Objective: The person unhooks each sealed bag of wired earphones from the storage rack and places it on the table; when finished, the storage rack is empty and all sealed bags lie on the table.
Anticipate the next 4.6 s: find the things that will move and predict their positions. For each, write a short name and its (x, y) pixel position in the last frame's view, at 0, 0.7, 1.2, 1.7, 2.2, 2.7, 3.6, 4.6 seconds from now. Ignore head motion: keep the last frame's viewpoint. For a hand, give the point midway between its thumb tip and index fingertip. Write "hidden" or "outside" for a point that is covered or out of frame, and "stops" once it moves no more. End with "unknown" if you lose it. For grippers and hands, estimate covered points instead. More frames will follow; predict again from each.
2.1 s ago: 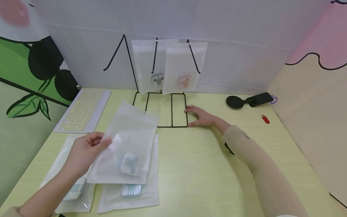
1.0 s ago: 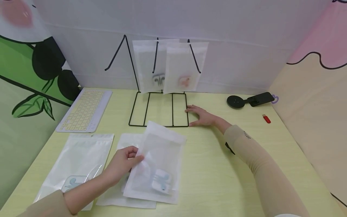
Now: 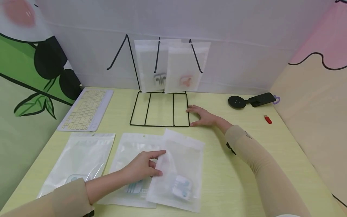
sealed bag with light blue earphones: (178, 171) (190, 171) stops
left hand: (161, 162) (168, 170) (158, 155) (137, 114) (131, 115) (131, 116) unknown

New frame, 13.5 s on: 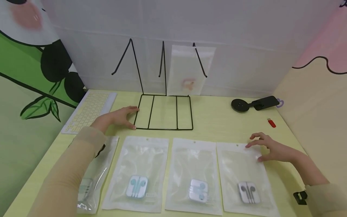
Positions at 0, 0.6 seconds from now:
right hand: (245, 153) (228, 94)

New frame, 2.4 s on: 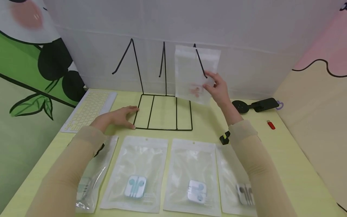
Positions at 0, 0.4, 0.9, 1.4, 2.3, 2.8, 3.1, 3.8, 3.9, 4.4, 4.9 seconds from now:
sealed bag with pink earphones: (196, 74) (199, 77) (203, 81) (208, 89) (219, 108) (235, 108) (246, 105) (235, 111) (233, 112) (221, 117) (218, 125)
right hand: (199, 79) (203, 79) (209, 80) (215, 84) (229, 102) (251, 105) (263, 100) (242, 104) (239, 105) (226, 109) (222, 119)

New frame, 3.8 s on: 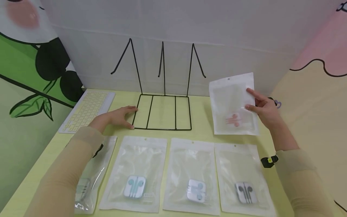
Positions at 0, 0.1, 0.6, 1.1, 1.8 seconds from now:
sealed bag with pink earphones: (234, 105) (232, 107) (220, 113) (217, 120) (214, 120)
right hand: (241, 99) (237, 100) (225, 105) (221, 114) (219, 118)

